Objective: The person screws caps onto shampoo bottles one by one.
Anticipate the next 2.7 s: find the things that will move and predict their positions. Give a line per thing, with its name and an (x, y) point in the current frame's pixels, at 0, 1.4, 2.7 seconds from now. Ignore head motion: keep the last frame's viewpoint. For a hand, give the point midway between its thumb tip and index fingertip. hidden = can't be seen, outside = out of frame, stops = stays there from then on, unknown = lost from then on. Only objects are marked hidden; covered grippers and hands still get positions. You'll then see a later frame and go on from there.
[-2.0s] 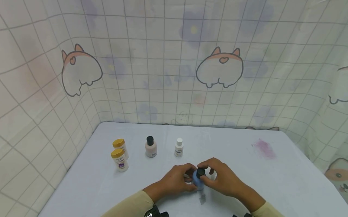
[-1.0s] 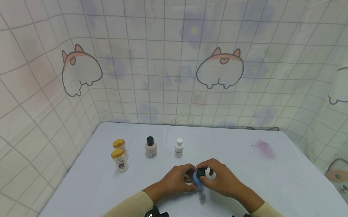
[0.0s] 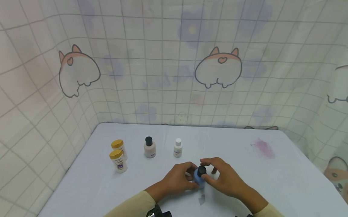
blue shampoo bottle: (200, 178) (204, 162) (206, 154)
black bottle cap: (202, 171) (206, 154) (208, 146)
left hand: (198, 176) (201, 160) (203, 153)
right hand: (200, 166) (213, 160) (215, 162)

